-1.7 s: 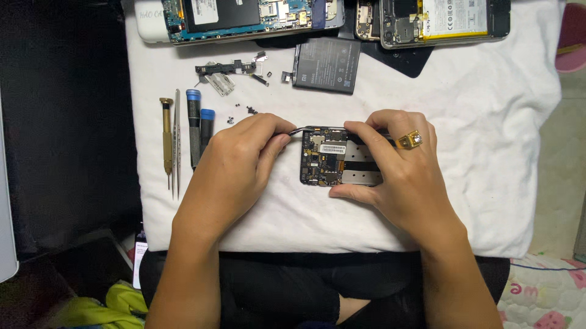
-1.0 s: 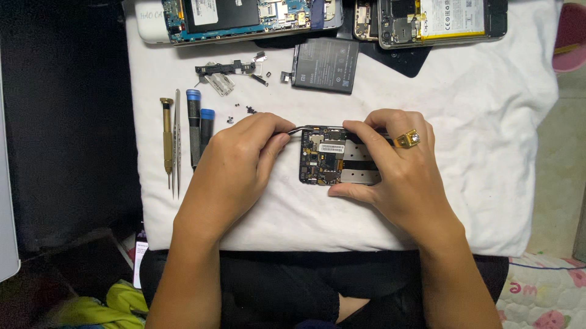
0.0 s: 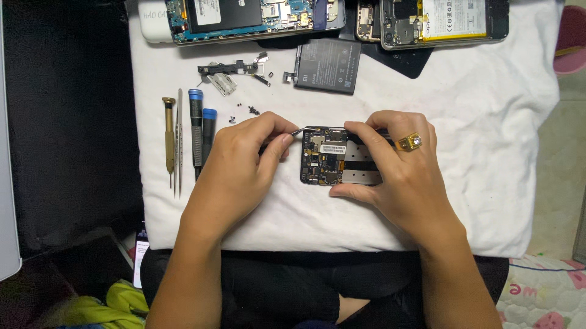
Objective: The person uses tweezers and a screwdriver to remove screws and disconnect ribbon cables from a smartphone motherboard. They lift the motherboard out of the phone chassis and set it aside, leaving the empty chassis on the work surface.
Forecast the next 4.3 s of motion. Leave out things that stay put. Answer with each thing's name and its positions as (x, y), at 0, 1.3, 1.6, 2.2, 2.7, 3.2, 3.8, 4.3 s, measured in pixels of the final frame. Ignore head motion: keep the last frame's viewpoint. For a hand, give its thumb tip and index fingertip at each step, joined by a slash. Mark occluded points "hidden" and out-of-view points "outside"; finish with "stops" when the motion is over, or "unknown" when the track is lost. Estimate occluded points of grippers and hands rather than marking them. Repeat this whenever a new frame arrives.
black curved tweezers: (285, 135) (285, 134) (286, 132) (286, 153) (283, 157) (290, 152) stops
small camera module with gold connector: (305, 169) (305, 169) (305, 169) (305, 159) (312, 143) (315, 138) stops
left hand: (287, 137)/(292, 139) (286, 135)/(287, 137) (287, 135)/(287, 135) (291, 157)/(287, 155) (293, 164)/(285, 156) (299, 158)/(292, 157) (301, 158)/(294, 154) (303, 153)/(298, 154)
right hand: (328, 195)/(350, 127) (326, 193)/(350, 126) (326, 193)/(350, 125) (328, 179)/(354, 113) (337, 172)/(362, 121) (334, 172)/(368, 115) stops

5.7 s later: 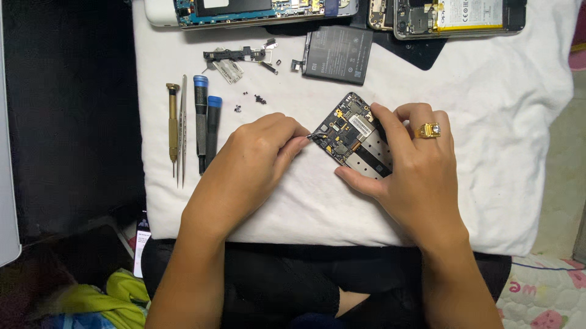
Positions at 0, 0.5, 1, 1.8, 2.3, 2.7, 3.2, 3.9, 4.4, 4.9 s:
black curved tweezers: (299, 138) (295, 136) (292, 145) (298, 143) (298, 147) (299, 147) (300, 145) (298, 140) (240, 90) (219, 100)
small camera module with gold connector: (324, 129) (324, 129) (324, 129) (324, 129) (324, 130) (324, 130) (324, 129) (320, 125) (261, 77) (248, 92)
left hand: (308, 141)/(302, 146) (306, 144)/(300, 139) (303, 154)/(302, 145) (301, 152)/(307, 137) (302, 153)/(312, 140) (306, 153)/(316, 138) (306, 150)/(312, 137) (302, 145)/(306, 135) (236, 94)/(238, 85) (225, 104)/(225, 102)
right hand: (339, 166)/(375, 107) (340, 166)/(375, 106) (342, 163)/(371, 114) (342, 164)/(375, 117) (343, 164)/(375, 117) (343, 164)/(374, 119) (343, 164)/(375, 119) (344, 163)/(372, 119) (340, 164)/(358, 124) (339, 167)/(357, 124)

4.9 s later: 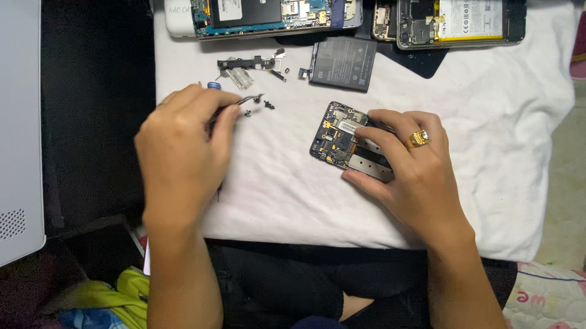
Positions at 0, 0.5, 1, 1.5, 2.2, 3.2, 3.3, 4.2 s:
black curved tweezers: (231, 104) (217, 98) (273, 83) (302, 85) (294, 116) (294, 128) (293, 134) (302, 152)
small camera module with gold connector: (257, 98) (247, 84) (298, 73) (322, 73) stops
left hand: (236, 109)/(236, 107) (222, 97)/(223, 98) (267, 99)/(277, 78) (284, 102)/(302, 73) (298, 122)/(300, 110) (297, 130)/(298, 126) (297, 136)/(297, 133) (303, 156)/(305, 151)
right hand: (343, 170)/(361, 129) (343, 170)/(360, 129) (343, 170)/(360, 128) (342, 171)/(360, 130) (360, 175)/(377, 116) (358, 175)/(374, 125) (358, 173)/(373, 124) (358, 174)/(369, 126)

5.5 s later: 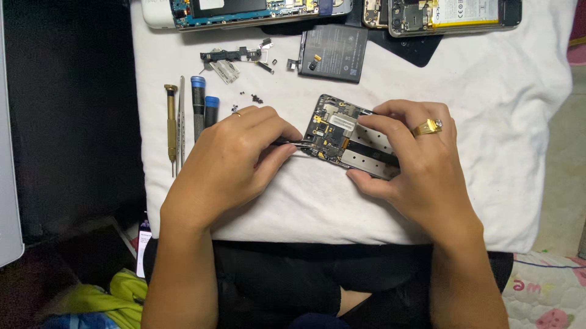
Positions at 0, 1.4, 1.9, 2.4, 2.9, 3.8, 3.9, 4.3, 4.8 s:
right hand: (352, 166)/(365, 119) (354, 158)/(369, 117) (356, 159)/(369, 117) (354, 159)/(364, 119) (347, 155)/(327, 144) (343, 161)/(325, 156) (342, 162)/(324, 155) (342, 160)/(324, 156) (346, 158)/(324, 155)

